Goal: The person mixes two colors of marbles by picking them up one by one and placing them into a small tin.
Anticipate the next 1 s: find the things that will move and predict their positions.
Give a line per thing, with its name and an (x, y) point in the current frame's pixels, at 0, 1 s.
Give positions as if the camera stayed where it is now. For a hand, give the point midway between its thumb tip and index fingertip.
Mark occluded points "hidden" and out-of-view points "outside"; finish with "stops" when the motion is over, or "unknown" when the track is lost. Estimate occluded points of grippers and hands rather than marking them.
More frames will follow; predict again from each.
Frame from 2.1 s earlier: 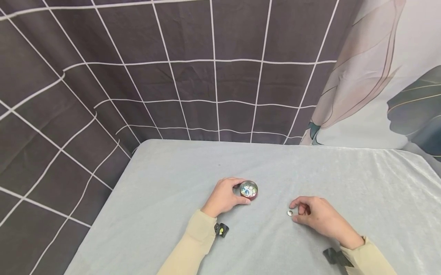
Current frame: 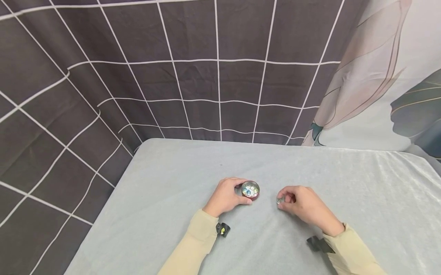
small clear glass marble: (279, 202) (267, 192)
right hand: (282, 204) (270, 195)

